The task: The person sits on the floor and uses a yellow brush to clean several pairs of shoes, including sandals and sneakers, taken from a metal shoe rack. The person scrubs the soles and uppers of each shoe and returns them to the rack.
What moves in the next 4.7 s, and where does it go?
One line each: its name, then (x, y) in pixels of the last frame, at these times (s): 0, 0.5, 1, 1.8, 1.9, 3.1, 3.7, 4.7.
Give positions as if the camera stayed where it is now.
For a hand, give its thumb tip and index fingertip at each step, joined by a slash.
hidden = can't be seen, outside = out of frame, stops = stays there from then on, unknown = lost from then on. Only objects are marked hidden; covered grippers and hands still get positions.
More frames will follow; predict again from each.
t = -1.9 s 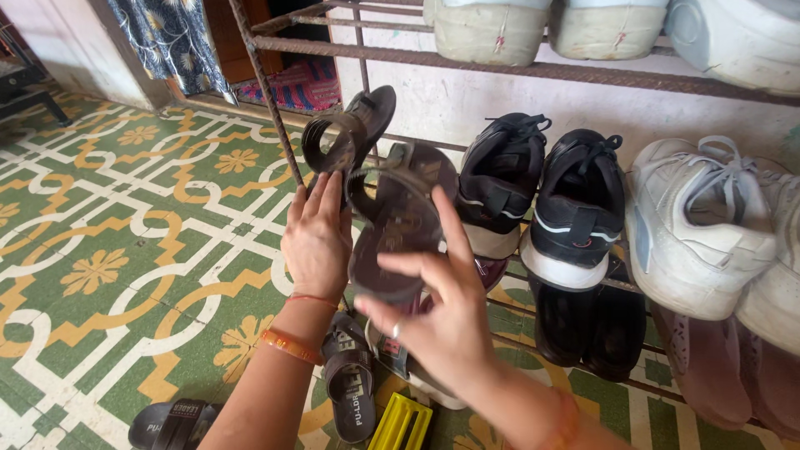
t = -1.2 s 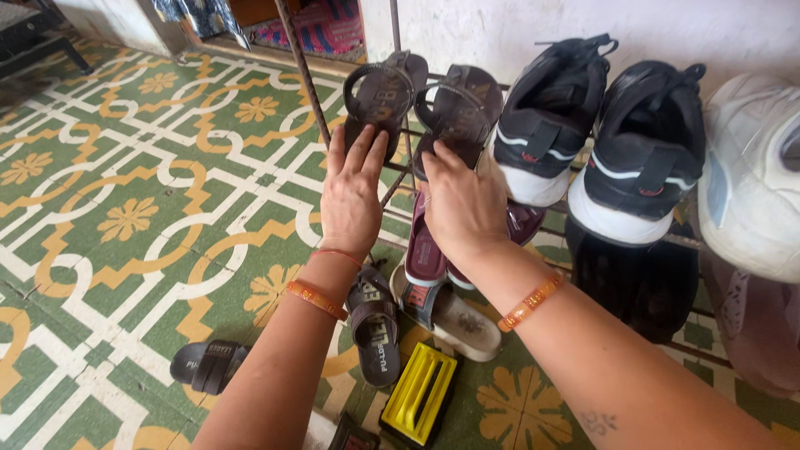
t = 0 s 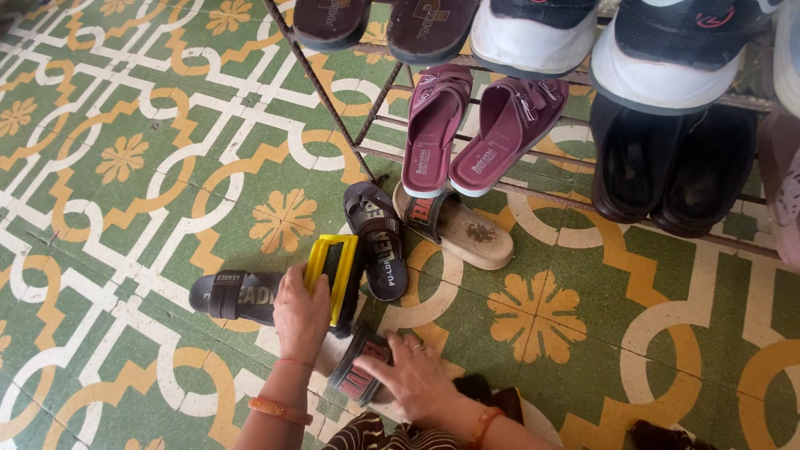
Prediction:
yellow scrub brush: (335, 278) (488, 327) (459, 333) (487, 297) (519, 307) (425, 297) (571, 346) hidden
beige slide with black and red strap: (356, 365) (442, 331) (463, 351) (514, 319) (540, 332) (591, 322) (631, 366) hidden
beige slide with black and red strap, stained heel: (454, 228) (454, 228) (454, 228) (454, 228) (454, 228) (487, 304) hidden hidden
left hand: (323, 276)/(305, 265) (460, 332)/(480, 298) (459, 361)/(475, 339) (479, 328)/(490, 294) (486, 322)/(501, 292) (410, 316)/(419, 288) (527, 356)/(555, 336) unknown
right hand: (375, 397)/(356, 357) (509, 356)/(514, 314) (504, 359)/(507, 305) (538, 318)/(542, 291) (542, 316)/(546, 283) (483, 377)/(484, 327) (665, 372)/(678, 317) unknown

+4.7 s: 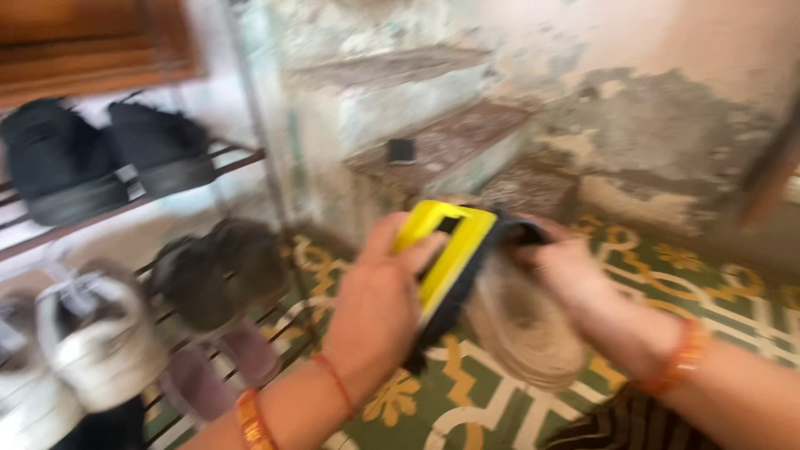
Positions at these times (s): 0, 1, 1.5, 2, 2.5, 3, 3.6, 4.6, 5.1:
yellow scrub brush: (446, 262) (442, 285) (440, 276) (400, 291) hidden hidden hidden outside outside
beige slide with black and red strap: (519, 297) (503, 308) (505, 323) (505, 290) (444, 284) hidden hidden hidden hidden
beige slide with black and red strap, stained heel: outside outside outside outside outside outside outside outside (386, 367)
left hand: (409, 267)/(435, 227) (422, 298)/(429, 271) (419, 296)/(425, 267) (391, 307)/(397, 275) outside/(441, 375) unknown
right hand: (500, 256)/(492, 231) (488, 267)/(477, 208) (472, 285)/(466, 211) (500, 244)/(511, 182) (454, 243)/(457, 192) outside/(144, 285) outside outside/(331, 418) (393, 345)/(399, 310)

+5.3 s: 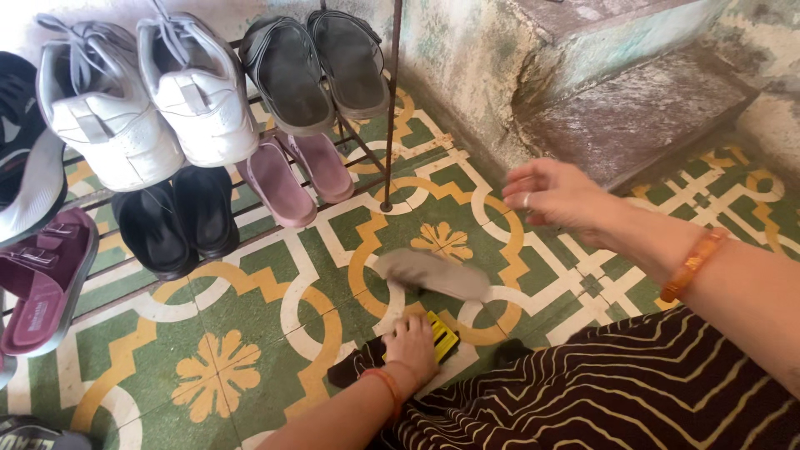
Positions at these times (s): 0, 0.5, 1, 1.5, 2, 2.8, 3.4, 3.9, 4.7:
yellow scrub brush: (434, 337) (407, 345) (345, 308) (383, 288) (412, 258) (485, 173) (499, 181) (502, 181) (548, 206)
beige slide with black and red strap, stained heel: (432, 274) (412, 293) (419, 325) (384, 332) (428, 278) (532, 171) (545, 169) (547, 165) (572, 159)
left hand: (440, 369)/(420, 318) (408, 368)/(397, 321) (348, 318)/(336, 302) (398, 292)/(374, 270) (407, 244)/(397, 238) (464, 166)/(444, 147) (475, 175)/(460, 158) (462, 165)/(449, 152) (488, 197)/(470, 172)
right hand: (513, 199)/(511, 181) (451, 306)/(440, 273) (429, 317)/(436, 279) (405, 314)/(418, 281) (428, 287)/(429, 249) (551, 190)/(543, 163) (549, 201)/(546, 169) (548, 199)/(543, 174) (560, 183)/(544, 154)

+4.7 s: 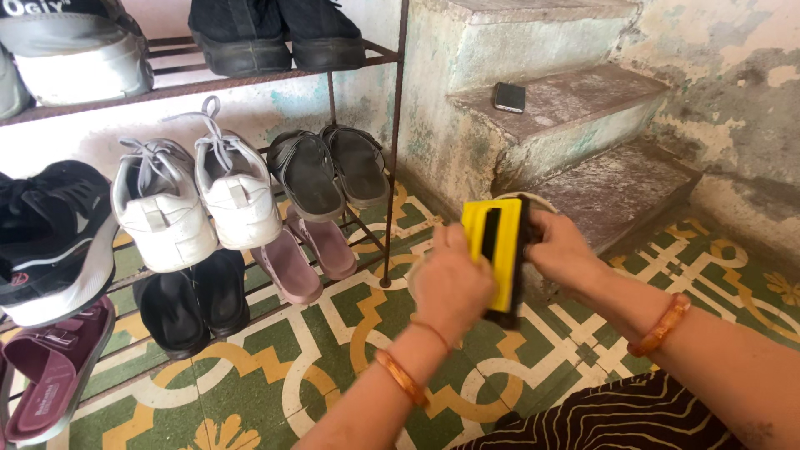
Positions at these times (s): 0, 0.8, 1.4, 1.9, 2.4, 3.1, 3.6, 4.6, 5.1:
yellow scrub brush: (496, 256) (470, 245) (455, 236) (400, 223) (445, 248) (451, 262) (456, 257) (433, 242) (451, 237)
beige slide with black and red strap, stained heel: (525, 231) (486, 216) (499, 215) (527, 192) (498, 249) (495, 262) (480, 311) (513, 235) (476, 243)
left hand: (461, 260)/(446, 241) (469, 276)/(457, 239) (442, 260)/(428, 221) (400, 247)/(387, 208) (417, 240)/(417, 214) (427, 254)/(427, 225) (431, 248)/(437, 224) (424, 254)/(433, 236) (428, 250)/(420, 212)
right hand: (516, 249)/(502, 228) (529, 226)/(521, 227) (550, 201)/(535, 209) (537, 199)/(542, 202) (486, 275)/(498, 248) (496, 278)/(496, 251) (504, 301)/(496, 275) (527, 221)/(533, 215) (512, 209)/(497, 233)

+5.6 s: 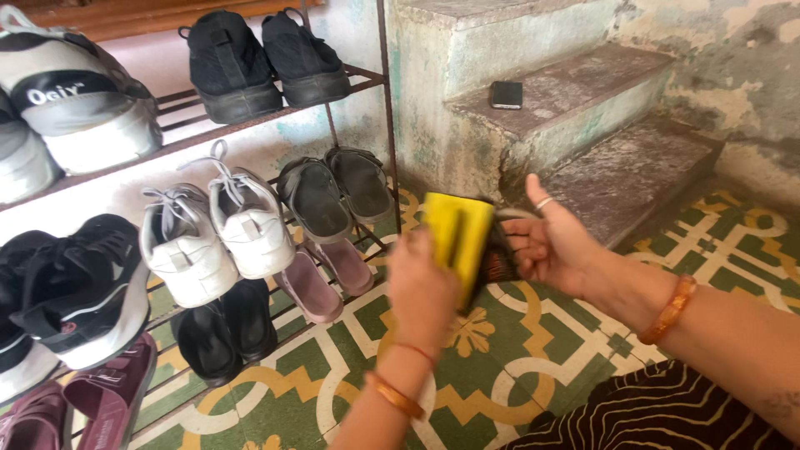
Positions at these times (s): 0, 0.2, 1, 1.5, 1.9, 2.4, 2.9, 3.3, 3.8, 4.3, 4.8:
yellow scrub brush: (459, 246) (471, 257) (435, 256) (475, 280) (436, 253) (425, 259) (419, 259) (454, 348) hidden hidden hidden
beige slide with black and red strap, stained heel: (494, 246) (491, 252) (471, 219) (461, 225) (471, 230) (487, 232) (482, 222) (508, 235) (454, 244) (417, 226) (35, 230)
left hand: (435, 266)/(424, 230) (453, 278)/(447, 237) (438, 296)/(417, 256) (448, 307)/(438, 267) (430, 286)/(411, 246) (413, 277)/(401, 246) (407, 284)/(400, 257) (448, 342)/(416, 278) (436, 259)/(423, 235) (403, 272)/(346, 207) unknown
right hand: (533, 178)/(492, 228) (511, 205)/(513, 222) (525, 213)/(519, 218) (520, 215)/(517, 220) (521, 222)/(511, 226) (526, 220)/(514, 222) (531, 210)/(517, 213) (546, 198)/(541, 206) (483, 239)/(481, 195) (482, 320)/(433, 269) unknown

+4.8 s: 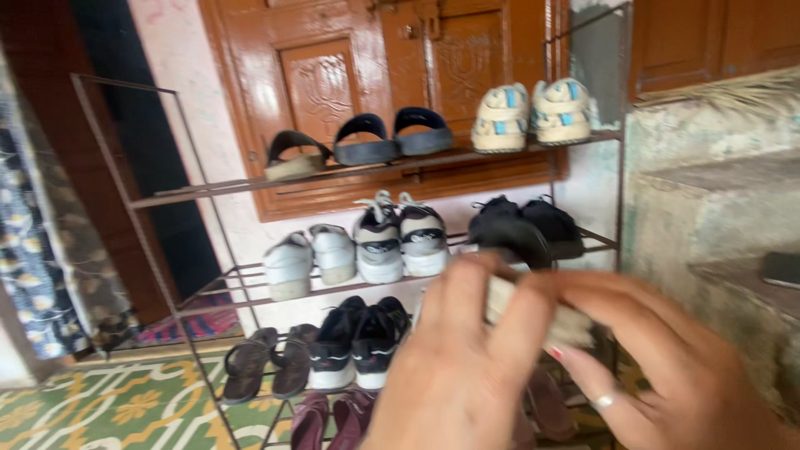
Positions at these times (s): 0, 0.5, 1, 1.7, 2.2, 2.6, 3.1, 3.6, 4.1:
beige slide with black and red strap, stained heel: (522, 281) (189, 130) (221, 152) (226, 161) (226, 161) hidden hidden hidden hidden
pair of white velcro sneakers: (310, 260) (310, 260) (310, 260) (295, 261) (288, 254) (354, 342) outside outside outside
pair of grey, black and white sneakers: (401, 241) (401, 241) (401, 241) (391, 240) (384, 232) (525, 306) outside outside outside
left hand: (522, 357)/(550, 272) (180, 168)/(174, 131) (219, 187)/(203, 140) (325, 250)/(307, 222) (306, 252)/(314, 242) (307, 312)/(312, 302) outside outside outside
right hand: (559, 356)/(565, 282) (297, 211)/(264, 154) (294, 212)/(264, 159) (341, 259)/(355, 207) (362, 276)/(379, 237) (555, 357)/(559, 306) outside outside outside

